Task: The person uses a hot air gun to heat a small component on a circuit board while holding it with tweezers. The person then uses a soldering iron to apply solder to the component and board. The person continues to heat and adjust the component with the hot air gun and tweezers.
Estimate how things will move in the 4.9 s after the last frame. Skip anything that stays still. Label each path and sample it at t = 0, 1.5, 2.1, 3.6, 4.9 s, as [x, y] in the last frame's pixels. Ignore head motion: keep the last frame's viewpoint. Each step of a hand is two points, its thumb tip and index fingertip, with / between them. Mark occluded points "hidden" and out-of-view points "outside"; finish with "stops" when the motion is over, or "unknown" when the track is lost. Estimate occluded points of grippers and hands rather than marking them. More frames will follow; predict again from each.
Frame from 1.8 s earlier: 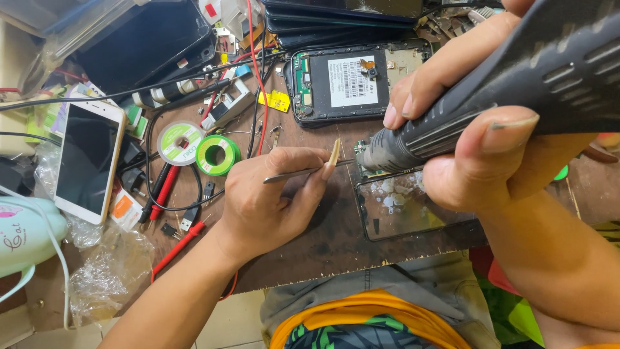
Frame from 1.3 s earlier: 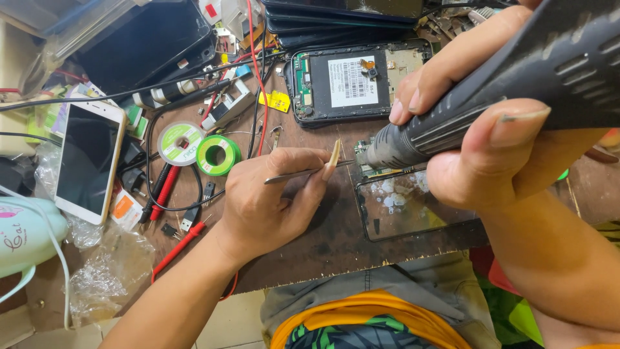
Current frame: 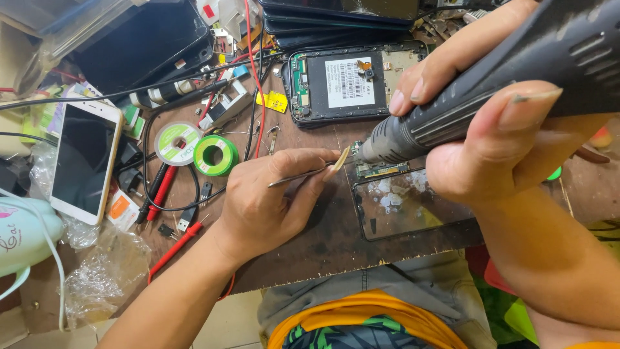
black hot air gun: [506, 80] [492, 78] [511, 73] hidden hidden
right hand: [496, 78]/[510, 24] [519, 71]/[481, 83] [518, 67]/[472, 115] outside unknown

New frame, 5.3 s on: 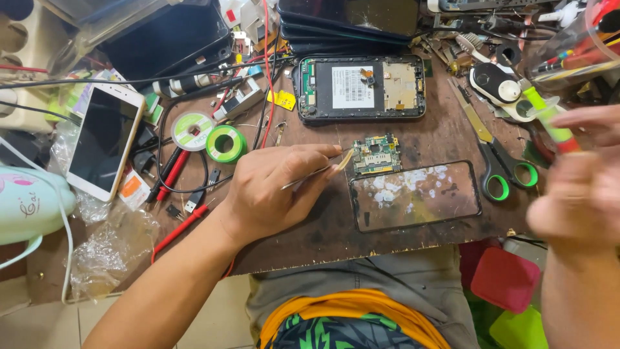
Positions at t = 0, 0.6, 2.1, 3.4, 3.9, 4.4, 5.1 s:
metal tweezers: [314, 174] [316, 177] [303, 163] [308, 166] stops
left hand: [333, 173]/[324, 165] [339, 171]/[330, 167] [325, 163]/[325, 146] [326, 165]/[332, 148] stops

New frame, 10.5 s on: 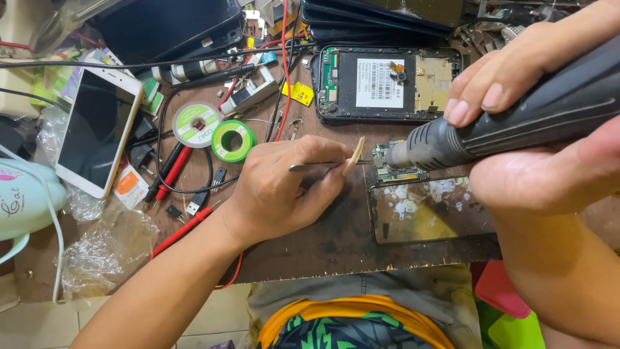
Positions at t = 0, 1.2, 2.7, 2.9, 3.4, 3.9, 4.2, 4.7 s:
metal tweezers: [327, 165] [334, 176] [350, 206] [350, 207] [349, 206] [329, 194] [330, 191] [333, 190]
left hand: [346, 166]/[340, 159] [354, 178]/[351, 168] [359, 197]/[364, 194] [360, 198]/[364, 193] [362, 198]/[362, 195] [357, 185]/[347, 184] stops

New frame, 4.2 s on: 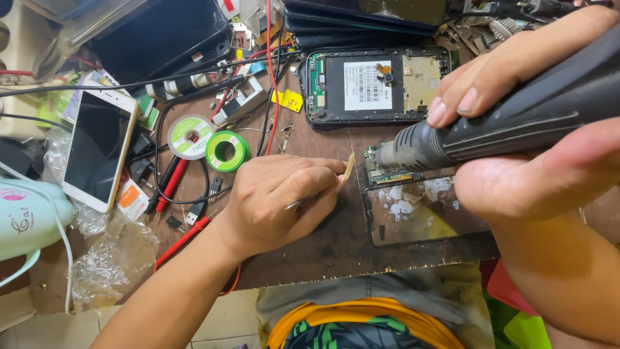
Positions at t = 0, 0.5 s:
right hand: [617, 130]/[506, 80] [609, 131]/[499, 91]

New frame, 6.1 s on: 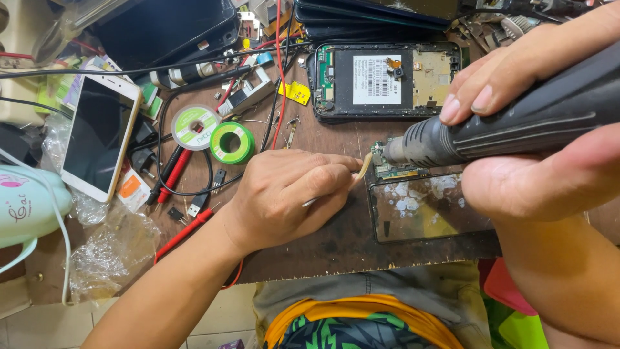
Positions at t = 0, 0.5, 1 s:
right hand: outside/[507, 106] [619, 140]/[493, 105] [614, 144]/[491, 111]

